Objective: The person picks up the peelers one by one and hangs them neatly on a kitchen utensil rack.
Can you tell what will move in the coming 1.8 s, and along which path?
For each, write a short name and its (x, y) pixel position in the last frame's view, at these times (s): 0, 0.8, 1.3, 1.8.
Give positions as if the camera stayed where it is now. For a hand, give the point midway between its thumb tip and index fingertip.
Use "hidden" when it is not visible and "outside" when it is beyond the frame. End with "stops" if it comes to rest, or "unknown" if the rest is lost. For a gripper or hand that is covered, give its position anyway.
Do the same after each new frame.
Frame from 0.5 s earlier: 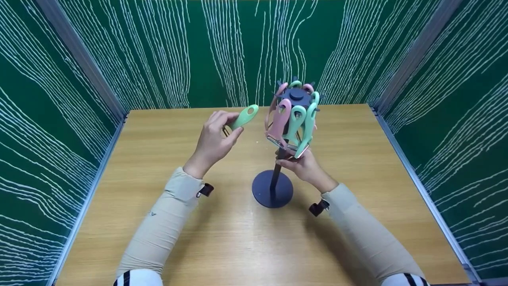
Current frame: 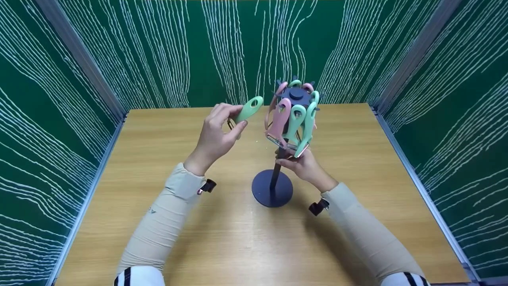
green peeler: (247, 112) (257, 101) (268, 106) (270, 110)
left hand: (256, 114) (266, 104) (275, 111) (270, 119)

